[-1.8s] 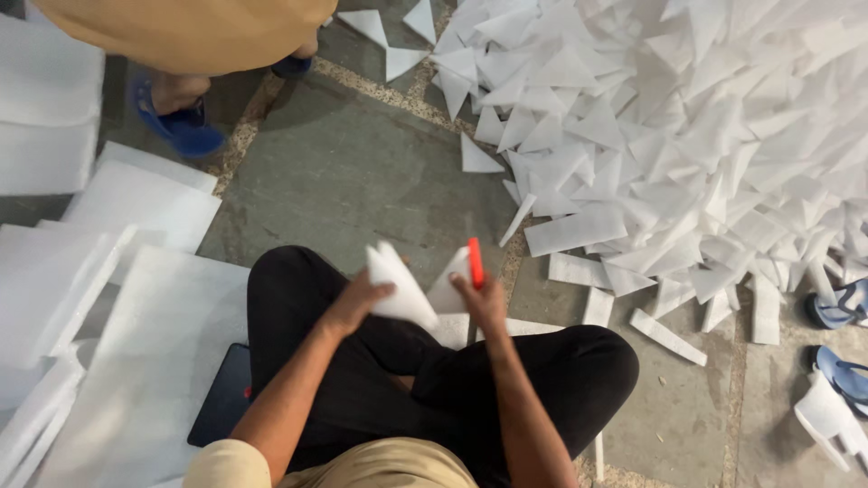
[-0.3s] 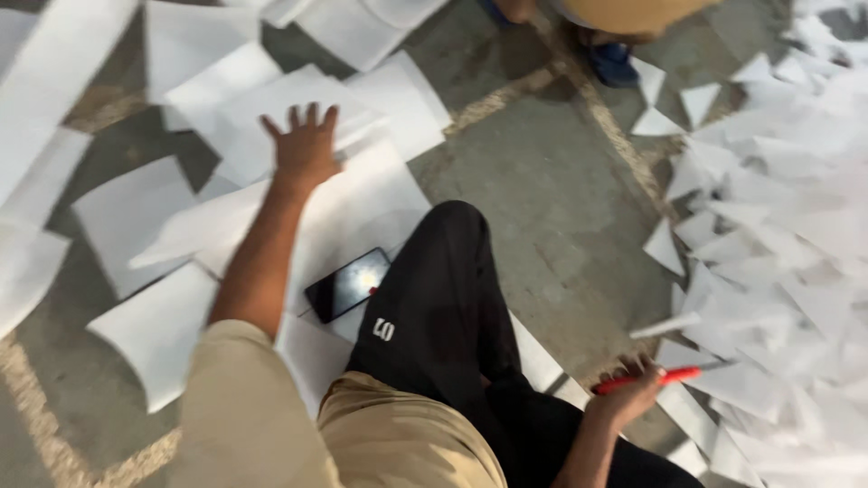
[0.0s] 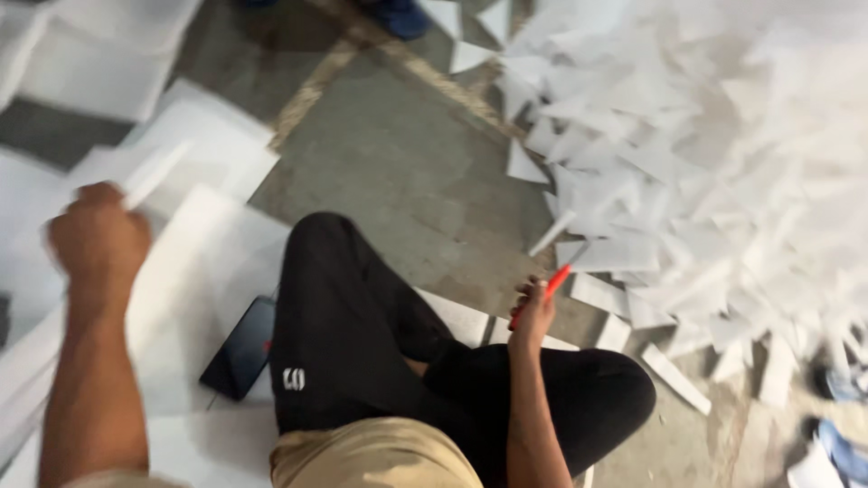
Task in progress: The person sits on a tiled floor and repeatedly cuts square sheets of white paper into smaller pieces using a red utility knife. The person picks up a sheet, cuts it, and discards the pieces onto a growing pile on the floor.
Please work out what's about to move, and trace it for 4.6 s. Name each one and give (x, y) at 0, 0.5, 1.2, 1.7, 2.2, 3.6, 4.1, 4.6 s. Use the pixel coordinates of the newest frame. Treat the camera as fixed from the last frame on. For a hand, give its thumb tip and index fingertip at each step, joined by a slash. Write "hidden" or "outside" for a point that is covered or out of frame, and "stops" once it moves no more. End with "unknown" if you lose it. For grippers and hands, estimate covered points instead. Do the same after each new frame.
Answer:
red utility knife: (553, 285) (544, 284) (469, 265) (420, 177) (419, 181) (418, 171) (428, 227) (447, 272)
white square sheet: (147, 179) (441, 165) (423, 217) (424, 221) (423, 215) (423, 215) (425, 213) (434, 218)
left hand: (123, 210)/(115, 204) (415, 209)/(424, 203) (399, 253)/(404, 198) (403, 233)/(408, 199) (402, 222)/(406, 193) (416, 252)/(405, 194) (416, 250)/(406, 193) (425, 251)/(409, 212)
right hand: (543, 281)/(531, 276) (521, 285)/(523, 276) (461, 285)/(478, 260) (423, 208)/(425, 179) (425, 204)/(423, 183) (421, 197)/(422, 170) (435, 245)/(429, 220) (452, 305)/(456, 274)

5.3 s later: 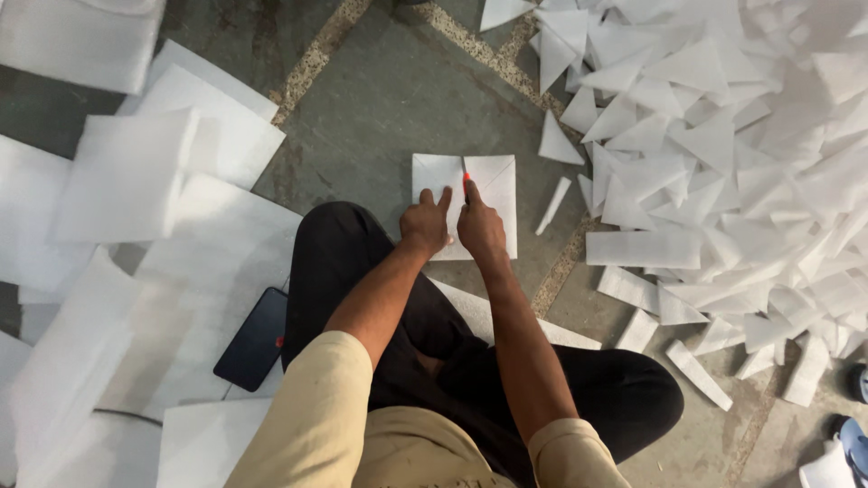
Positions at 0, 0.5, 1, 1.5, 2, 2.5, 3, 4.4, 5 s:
red utility knife: (467, 179) (470, 308) (479, 212) (474, 174) (477, 286) (501, 232) (536, 242) (663, 468) outside
white square sheet: (464, 206) (471, 207) (467, 205) (465, 204) (463, 203) (460, 205) (472, 231) (703, 409) (765, 459)
left hand: (452, 242)/(446, 187) (452, 227)/(446, 208) (458, 240)/(459, 189) (452, 232)/(456, 187) (442, 232)/(453, 196) (438, 214)/(411, 172) (443, 212)/(445, 187) (710, 412)/(729, 366) (784, 448)/(798, 395)
right hand: (465, 209)/(471, 180) (474, 344)/(476, 306) (477, 244)/(486, 213) (472, 202)/(478, 176) (474, 321)/(488, 299) (491, 251)/(505, 232) (508, 259)/(517, 243) (647, 436)/(697, 432) outside

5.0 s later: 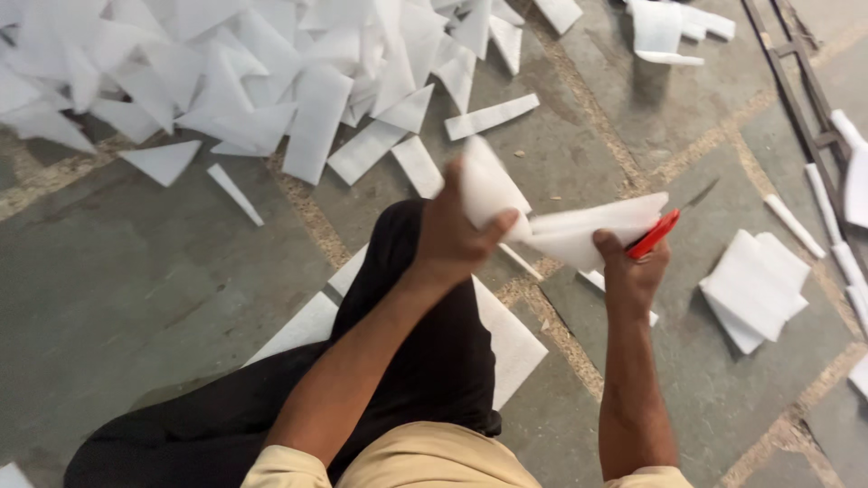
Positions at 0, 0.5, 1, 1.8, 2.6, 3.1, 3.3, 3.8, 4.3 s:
red utility knife: (656, 233) (595, 286) (506, 349) hidden hidden hidden hidden hidden hidden
white square sheet: (536, 224) (541, 316) hidden hidden hidden hidden hidden hidden hidden
white square sheet: (509, 346) (509, 346) (509, 346) (420, 302) (376, 142) (285, 195) (30, 304) outside (133, 344)
left hand: (516, 220)/(487, 166) (533, 390)/(538, 265) (346, 142)/(283, 74) (384, 290)/(374, 272) (361, 177)/(370, 160) (264, 247)/(258, 217) (86, 342)/(69, 340) outside (164, 332)/(131, 319)
right hand: (595, 232)/(611, 218) (588, 292)/(568, 271) (502, 364)/(517, 347) (521, 346)/(528, 337) (520, 343)/(527, 333) (519, 336)/(526, 324) (517, 341)/(525, 328) stops

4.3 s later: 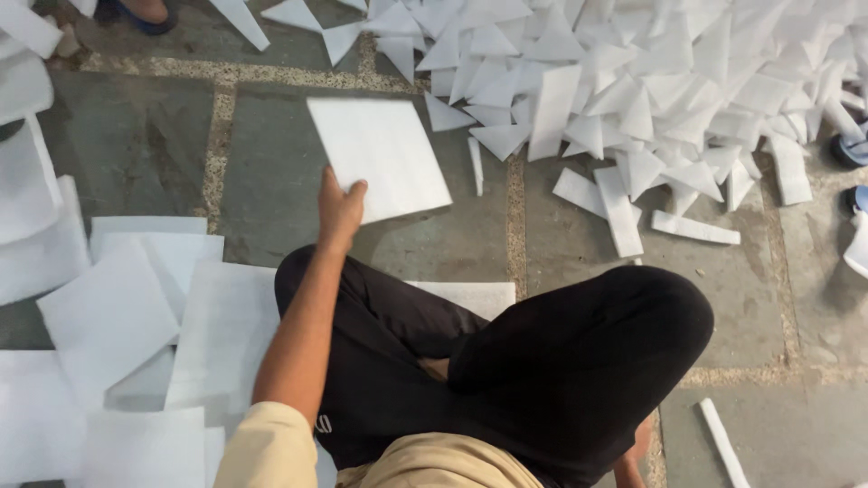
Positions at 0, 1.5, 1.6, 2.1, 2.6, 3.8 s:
red utility knife: hidden (588, 237) (574, 234) (474, 245) (460, 244) (399, 166)
white square sheet: (380, 159) (422, 233) (416, 224) (406, 215) (409, 212) (396, 208)
left hand: (361, 187)/(346, 167) (390, 243)/(376, 226) (382, 227)/(363, 208) (409, 253)/(398, 216) (411, 254)/(396, 211) (412, 249)/(394, 197)
right hand: (611, 388)/(623, 379) (567, 263)/(578, 235) (561, 265)/(571, 236) (477, 271)/(482, 233) (470, 275)/(470, 238) (411, 191)/(403, 165)

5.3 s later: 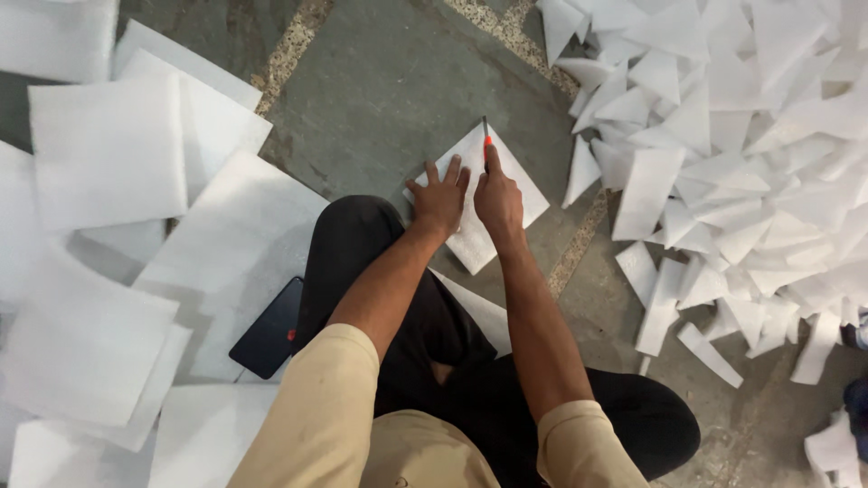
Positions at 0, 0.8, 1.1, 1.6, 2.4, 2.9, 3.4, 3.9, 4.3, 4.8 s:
red utility knife: (488, 144) (487, 286) (492, 211) (482, 187) (499, 289) (491, 302) (494, 252) (497, 172) (497, 180) (520, 277)
white square sheet: (477, 198) (487, 195) (483, 200) (474, 205) (489, 178) (487, 193) (488, 191) (487, 197) (489, 195) (495, 201)
left hand: (456, 209)/(467, 165) (467, 230)/(460, 180) (461, 233)/(464, 178) (456, 232)/(458, 178) (462, 202)/(458, 175) (449, 210)/(460, 195) (457, 226)/(474, 174) (463, 240)/(474, 176) (464, 233)/(475, 173) (462, 228)/(486, 188)
right hand: (484, 176)/(493, 143) (484, 322)/(495, 286) (486, 239)/(500, 205) (480, 210)/(487, 181) (490, 318)/(513, 286) (482, 325)/(505, 292) (486, 288)/(504, 253) (492, 207)/(504, 174) (495, 210)/(502, 179) (517, 303)/(523, 286)

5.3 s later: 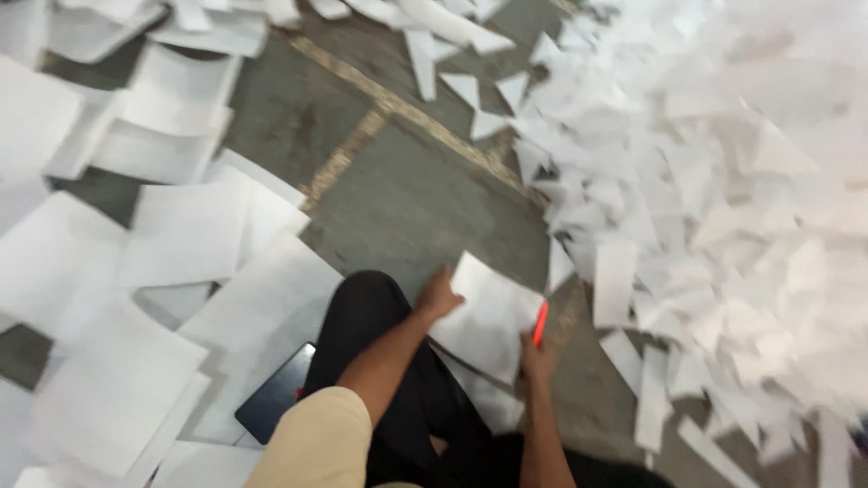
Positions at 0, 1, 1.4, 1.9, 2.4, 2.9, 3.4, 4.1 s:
red utility knife: (541, 323) (507, 318) (497, 347) (495, 327) (527, 331) (494, 335) (482, 337) (521, 384)
white square sheet: (488, 316) (469, 318) (466, 361) (472, 323) (495, 347) (464, 368) (453, 385) (561, 383)
left hand: (466, 295)/(450, 263) (464, 285)/(464, 271) (475, 345)/(481, 320) (465, 340)/(461, 311) (485, 371)/(491, 313) (461, 395)/(466, 331) (450, 420)/(444, 333) (635, 374)/(690, 358)
right hand: (523, 330)/(524, 339) (477, 330)/(482, 329) (471, 357)/(492, 337) (471, 345)/(483, 332) (512, 337)/(514, 345) (482, 340)/(476, 345) (473, 348)/(469, 340) (562, 341)/(540, 338)

